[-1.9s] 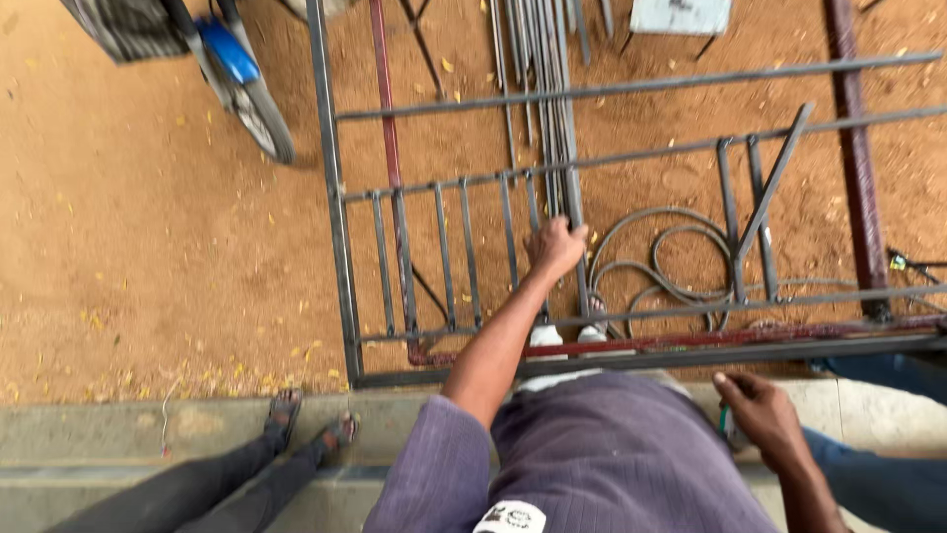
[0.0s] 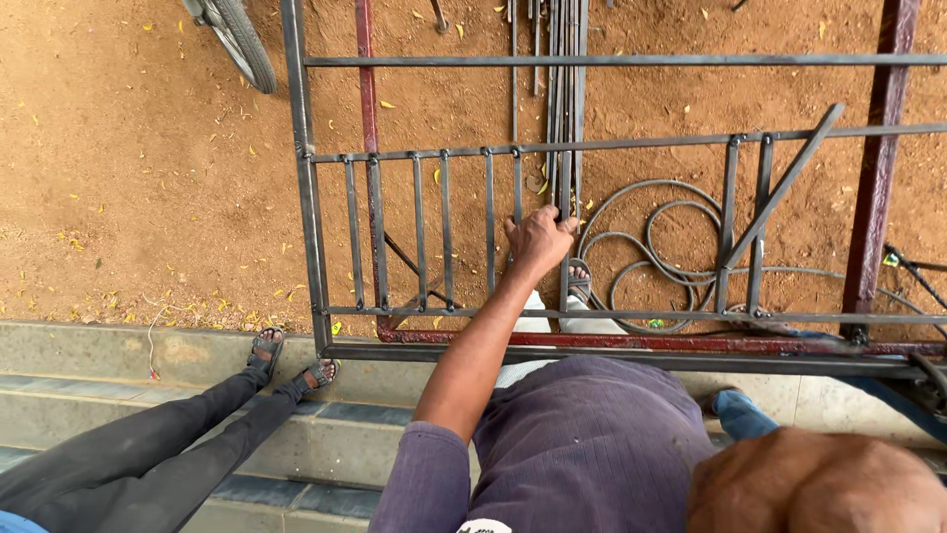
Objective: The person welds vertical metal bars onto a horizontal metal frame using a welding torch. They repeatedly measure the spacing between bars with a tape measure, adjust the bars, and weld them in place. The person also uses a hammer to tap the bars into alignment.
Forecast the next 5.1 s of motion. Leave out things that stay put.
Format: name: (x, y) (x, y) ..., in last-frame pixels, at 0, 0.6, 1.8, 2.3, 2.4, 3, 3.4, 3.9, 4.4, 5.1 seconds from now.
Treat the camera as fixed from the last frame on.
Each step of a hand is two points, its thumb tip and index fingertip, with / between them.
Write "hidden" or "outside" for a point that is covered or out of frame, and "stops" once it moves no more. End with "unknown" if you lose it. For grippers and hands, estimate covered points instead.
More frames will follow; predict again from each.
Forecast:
white and green tape measure: hidden (740, 320) (705, 178) (707, 178) (707, 178) (705, 178) (704, 176) (723, 168) (746, 156) (762, 152)
left hand: (573, 220)/(554, 212) (572, 226)/(559, 236) (573, 228)/(556, 222) (570, 234)/(556, 226) (568, 235)/(557, 225) (571, 235)/(557, 228) (567, 235)/(556, 224) (560, 232)/(554, 243) (551, 235)/(549, 227) (565, 230)/(549, 222)
right hand: outside (730, 351)/(710, 341) (680, 193)/(679, 186) (682, 193)/(680, 186) (682, 192)/(679, 186) (681, 193)/(678, 186) (682, 191)/(681, 184) (715, 175)/(712, 150) (746, 152)/(735, 143) (556, 158)/(550, 152)

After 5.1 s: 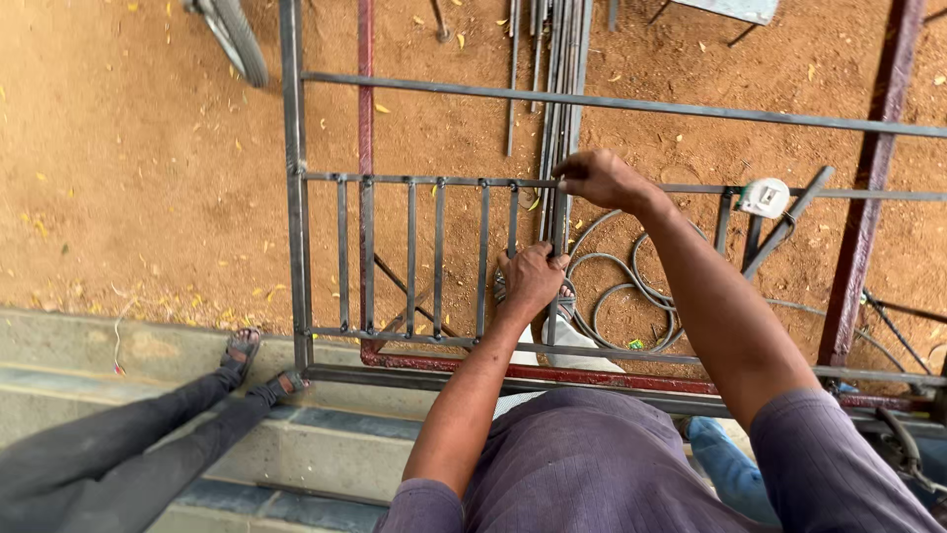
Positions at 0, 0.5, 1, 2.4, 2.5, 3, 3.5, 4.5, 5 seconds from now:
black welding electrode holder: (903, 444) (903, 444) (903, 444) (903, 444) (903, 444) (903, 444) (903, 444) (854, 420) (927, 461)
short grey metal bar: (558, 262) (557, 257) (560, 257) (560, 256) (559, 257) (561, 259) (557, 259) (523, 259) (546, 269)
left hand: (565, 255)/(548, 245) (563, 255)/(550, 253) (567, 253)/(552, 247) (570, 253)/(552, 248) (572, 253)/(553, 249) (572, 254)/(553, 246) (569, 247)/(552, 245) (536, 248)/(529, 256) (553, 252)/(544, 261)
right hand: (562, 184)/(555, 176) (560, 189)/(557, 180) (566, 184)/(561, 174) (566, 182)/(561, 172) (566, 183)/(561, 172) (605, 159)/(599, 144) (785, 418)/(803, 421) (852, 395)/(846, 404) (937, 475)/(904, 461)

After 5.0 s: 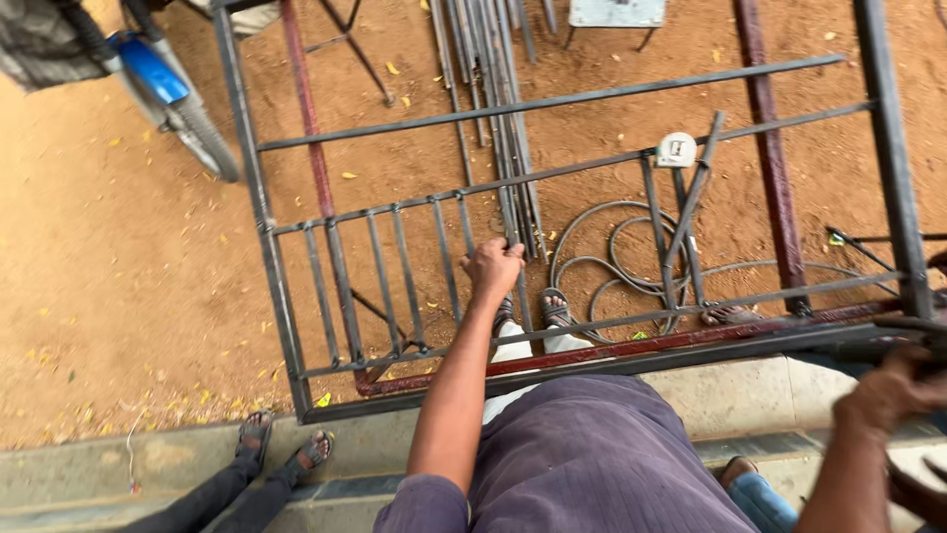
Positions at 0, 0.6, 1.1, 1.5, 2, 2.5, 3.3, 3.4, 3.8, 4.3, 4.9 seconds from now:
black welding electrode holder: (917, 348) (644, 266) (671, 224) (607, 209) (572, 219) (566, 218) stops
right hand: (932, 360)/(901, 357) (663, 253)/(645, 248) (701, 222)/(672, 226) (586, 250)/(627, 186) (568, 265)/(590, 189) (565, 265)/(585, 190) (566, 264)/(585, 188) (568, 266)/(589, 191) (567, 268)/(582, 192) stops

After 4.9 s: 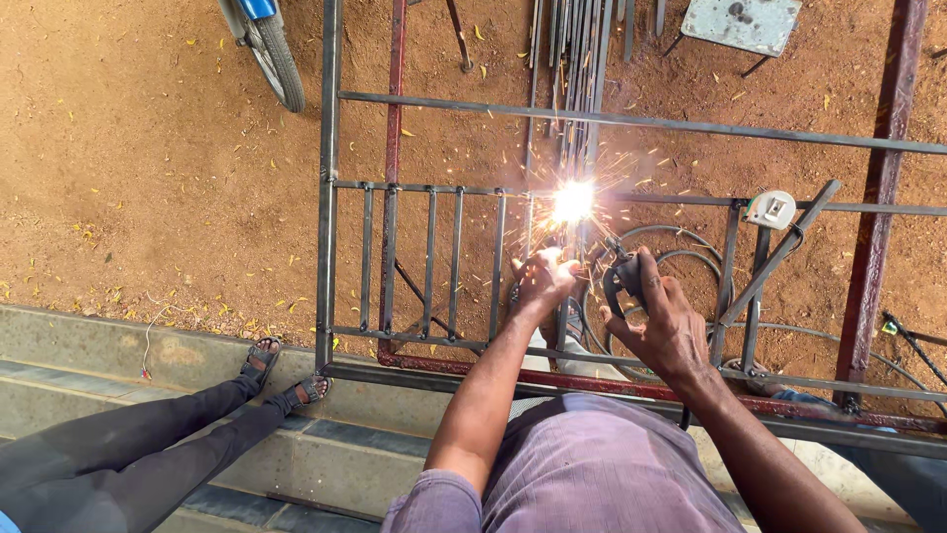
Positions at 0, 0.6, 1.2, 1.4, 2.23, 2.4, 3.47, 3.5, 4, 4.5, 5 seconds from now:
white and green tape measure: (771, 210) (771, 210) (771, 210) (771, 210) (771, 210) (771, 210) (771, 210) (771, 210) (755, 237) (656, 455) outside
black welding electrode holder: (626, 277) (719, 318) (844, 464) (845, 483) (814, 461) (817, 464) (817, 485) stops
short grey metal bar: (568, 272) (565, 274) (564, 265) (558, 266) (530, 271) (541, 270) (549, 275) (549, 277) (553, 286) (554, 287) (560, 283)
left hand: (576, 263)/(565, 263) (565, 269)/(559, 263) (572, 259)/(557, 267) (568, 260)/(553, 262) (540, 260)/(531, 262) (549, 265)/(537, 259) (560, 295)/(536, 275) (561, 297)/(537, 272) (565, 309)/(543, 261) (567, 298)/(517, 223) (566, 296)/(540, 252)
right hand: (611, 324)/(649, 249) (674, 342)/(757, 283) (786, 457)/(847, 466) (787, 467)/(879, 501) (791, 411)/(842, 484) (798, 418)/(844, 468) (724, 301)/(768, 270) (729, 286)/(775, 246) (737, 247)/(772, 212) (683, 459)/(661, 389) outside

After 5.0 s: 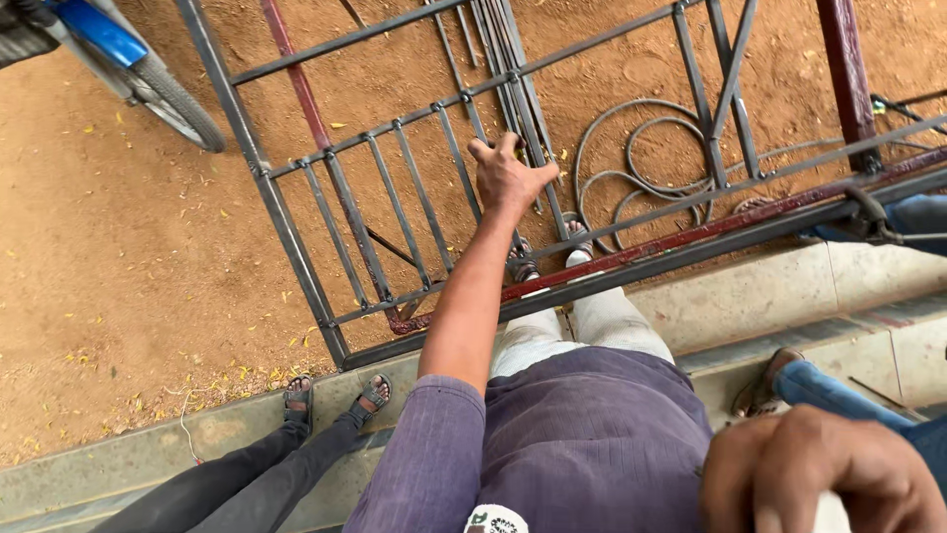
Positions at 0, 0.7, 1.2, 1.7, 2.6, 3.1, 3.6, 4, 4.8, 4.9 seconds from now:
white and green tape measure: (821, 514) (737, 299) (709, 228) (690, 181) (674, 176) (713, 153) (639, 53) (635, 44) (683, 189) (675, 192)
right hand: (857, 532)/(782, 516) outside (707, 278)/(683, 272) (670, 205)/(670, 195) (657, 196)/(654, 189) (694, 166)/(691, 164) (625, 79)/(625, 73) (621, 72)/(620, 67) (669, 203)/(667, 194) (661, 203)/(657, 196)

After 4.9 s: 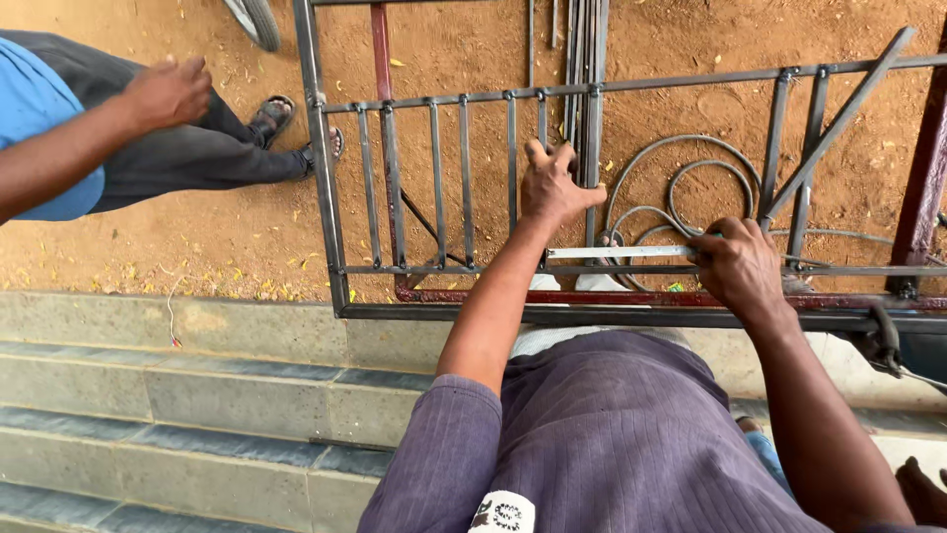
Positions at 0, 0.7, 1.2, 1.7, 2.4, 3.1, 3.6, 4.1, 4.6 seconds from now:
white and green tape measure: (712, 246) (705, 250) (704, 247) (761, 255) (780, 267) stops
black welding electrode holder: (882, 341) (882, 341) (882, 341) (882, 341) (882, 341) (839, 391) (612, 448) (574, 431) (567, 422)
short grey metal bar: (592, 179) (589, 178) (574, 177) (565, 181) (567, 177) (577, 185) (574, 187) stops
left hand: (602, 193)/(568, 157) (601, 193)/(564, 161) (586, 186)/(554, 159) (578, 188)/(542, 159) (575, 192)/(543, 165) (589, 198)/(555, 171) (587, 199)/(552, 171) stops
right hand: (694, 251)/(692, 242) (690, 257)/(686, 248) (700, 260)/(696, 228) (759, 255)/(763, 232) (771, 343)/(779, 349) (846, 388)/(850, 382) (580, 423)/(640, 415) (533, 415)/(618, 384) (530, 404)/(607, 375)

